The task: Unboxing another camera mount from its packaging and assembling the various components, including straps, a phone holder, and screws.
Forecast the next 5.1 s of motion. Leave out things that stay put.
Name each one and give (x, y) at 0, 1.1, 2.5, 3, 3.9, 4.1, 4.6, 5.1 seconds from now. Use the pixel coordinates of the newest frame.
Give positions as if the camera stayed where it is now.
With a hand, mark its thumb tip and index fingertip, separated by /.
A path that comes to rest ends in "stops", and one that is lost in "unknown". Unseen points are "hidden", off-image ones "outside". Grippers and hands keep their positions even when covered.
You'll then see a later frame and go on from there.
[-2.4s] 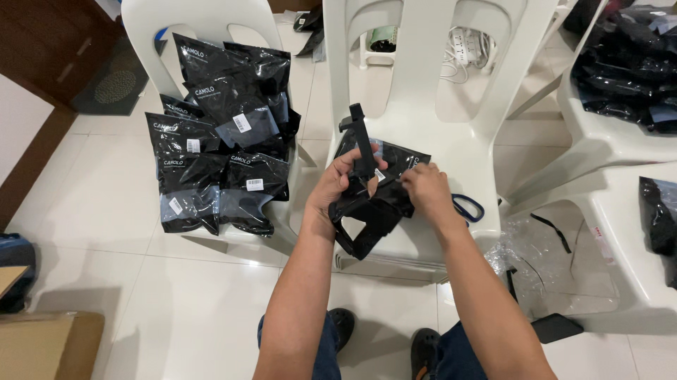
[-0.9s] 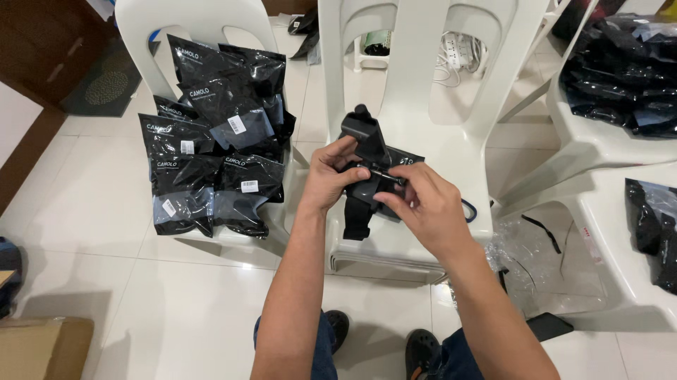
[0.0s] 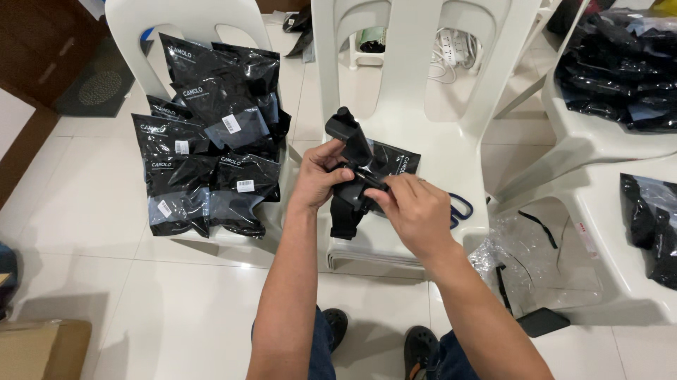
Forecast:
black head strap mount with phone holder: (351, 177) (357, 176) (369, 177) (367, 177) (368, 173) (373, 171) (367, 174) (365, 174)
black thumb screw: (372, 180) (373, 177) (389, 174) (383, 178) (387, 177) (391, 175) (384, 178) (382, 179)
left hand: (360, 177)/(350, 134) (365, 170)/(359, 134) (375, 172)/(367, 133) (370, 168)/(366, 135) (374, 174)/(368, 134) (379, 170)/(372, 133) (374, 171)/(369, 133) (371, 173)/(365, 132)
right hand: (370, 191)/(385, 181) (371, 190)/(375, 167) (389, 179)/(396, 174) (389, 181)/(389, 172) (387, 182)/(391, 174) (394, 178)/(404, 171) (385, 183)/(391, 175) (386, 186)/(388, 177)

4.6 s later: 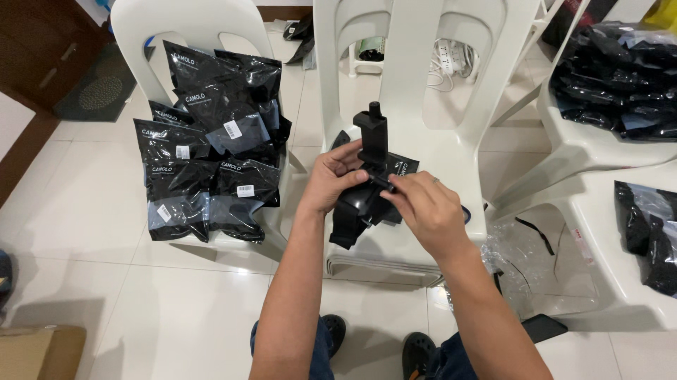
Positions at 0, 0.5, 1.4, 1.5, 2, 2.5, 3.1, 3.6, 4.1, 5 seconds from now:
black head strap mount with phone holder: (367, 179) (365, 180) (385, 176) (379, 175) (371, 172) (376, 179) (374, 178) (377, 178) (396, 188) (399, 214)
black thumb screw: (384, 184) (382, 184) (407, 172) (399, 175) (395, 175) (396, 180) (397, 180) (396, 175) (419, 181) (425, 215)
left hand: (374, 176)/(369, 140) (371, 179)/(365, 139) (389, 174)/(380, 127) (381, 176)/(374, 131) (372, 173)/(366, 129) (378, 180)/(374, 133) (375, 181)/(367, 132) (382, 177)/(370, 133) (398, 186)/(380, 137) (401, 216)/(392, 159)
right hand: (385, 189)/(390, 181) (386, 191)/(388, 182) (412, 175)/(418, 152) (404, 182)/(408, 160) (400, 186)/(404, 163) (398, 183)/(401, 176) (398, 184)/(402, 172) (401, 178)/(401, 164) (421, 190)/(422, 170) (429, 219)/(430, 207)

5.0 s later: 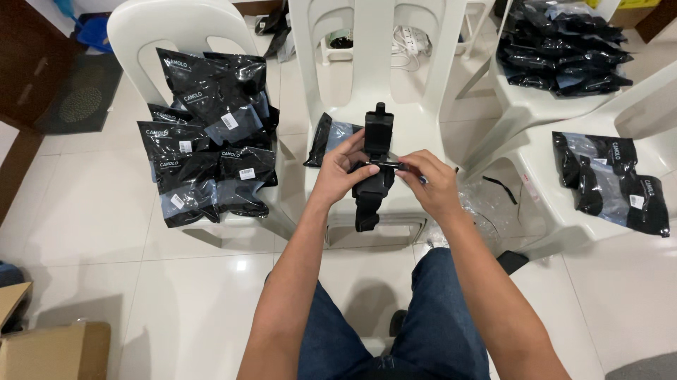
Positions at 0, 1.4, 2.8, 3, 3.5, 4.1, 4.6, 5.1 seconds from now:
black head strap mount with phone holder: (377, 169) (371, 179) (371, 187) (374, 190) (371, 187) (371, 174) (376, 180) (381, 183)
black thumb screw: (395, 166) (391, 176) (388, 183) (390, 188) (387, 184) (385, 170) (391, 177) (396, 179)
left hand: (378, 170)/(367, 128) (373, 180)/(361, 136) (371, 188)/(359, 143) (374, 193)/(364, 147) (371, 191)/(358, 147) (371, 178)/(359, 134) (376, 184)/(366, 140) (382, 188)/(372, 142)
right hand: (398, 168)/(397, 159) (393, 180)/(397, 162) (392, 186)/(390, 177) (399, 179)/(396, 198) (398, 179)/(393, 193) (395, 164)/(393, 180) (402, 166)/(395, 188) (408, 168)/(402, 179)

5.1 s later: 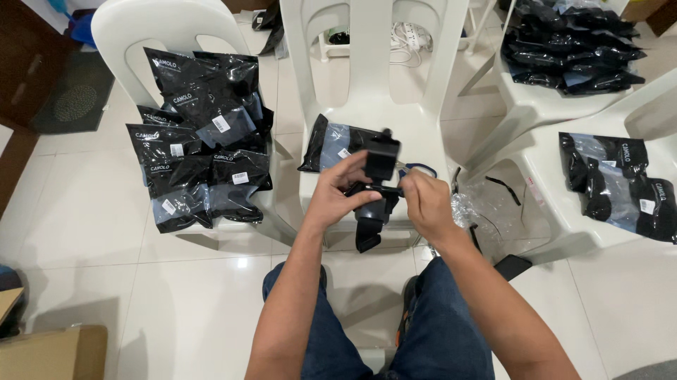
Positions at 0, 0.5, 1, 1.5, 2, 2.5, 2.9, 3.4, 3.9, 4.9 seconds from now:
right hand: (405, 179)/(400, 189) (395, 192)/(394, 182) (395, 189)/(393, 180) (396, 198)/(394, 183) (408, 179)/(407, 206) (392, 198)/(392, 187) (393, 198)/(393, 180) (400, 195)/(401, 185) (399, 196)/(399, 184) (401, 182)/(399, 186)

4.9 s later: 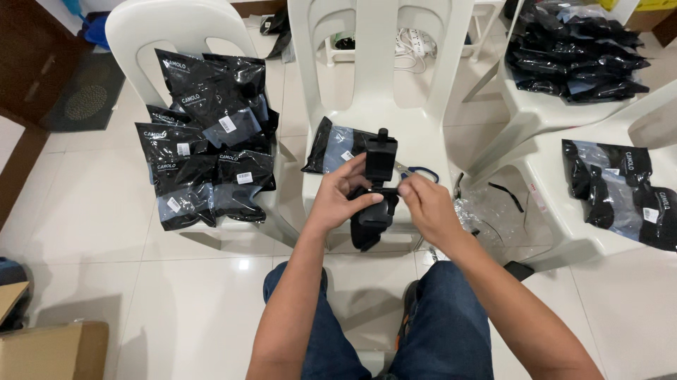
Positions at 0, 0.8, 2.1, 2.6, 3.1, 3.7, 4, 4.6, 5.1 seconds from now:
black head strap mount with phone holder: (377, 193) (375, 196) (374, 198) (374, 194) (390, 186) (384, 175) (380, 176) (381, 180) (402, 179)
black thumb screw: (392, 191) (387, 192) (392, 195) (392, 190) (402, 188) (413, 187) (411, 190) (415, 194) hidden
left hand: (381, 198)/(369, 151) (374, 200)/(362, 153) (377, 205)/(367, 154) (380, 199)/(367, 150) (365, 181)/(382, 167) (320, 160)/(323, 146) (306, 163)/(303, 145) (304, 165)/(308, 151) (379, 190)/(378, 151)
right hand: (402, 184)/(400, 187) (400, 191)/(394, 199) (397, 200)/(398, 191) (398, 192)/(397, 182) (401, 159)/(402, 152) (428, 167)/(423, 171) (428, 171)/(422, 174) (440, 166)/(429, 164) (406, 179)/(404, 150)

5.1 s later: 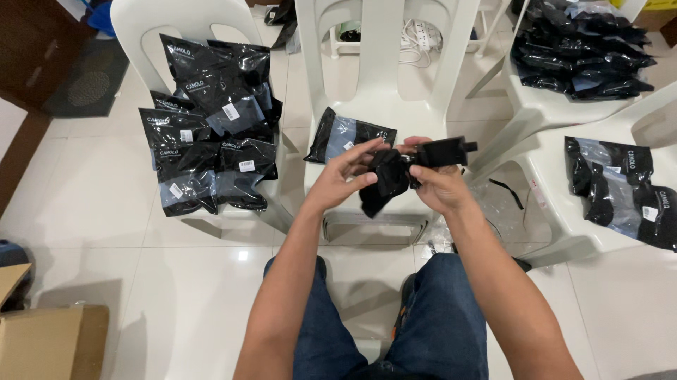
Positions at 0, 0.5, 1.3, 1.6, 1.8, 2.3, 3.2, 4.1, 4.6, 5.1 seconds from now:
black head strap mount with phone holder: (405, 169) (371, 173) (390, 177) (391, 177) (392, 178) (394, 178) (387, 176) (392, 150) (391, 147) (390, 61)
left hand: (381, 179)/(382, 140) (381, 161)/(398, 142) (393, 183)/(403, 150) (387, 180)/(402, 148) (384, 179)/(400, 147) (378, 180)/(394, 147) (394, 177)/(405, 143) (343, 112)/(351, 111) (327, 94)/(335, 101) outside
right hand: (408, 170)/(407, 141) (438, 167)/(426, 149) (401, 161)/(402, 164) (407, 161)/(405, 165) (407, 162)/(406, 166) (409, 163)/(408, 170) (401, 168)/(407, 171) (432, 137)/(433, 148) (425, 132)/(425, 147) (417, 133)/(392, 91)

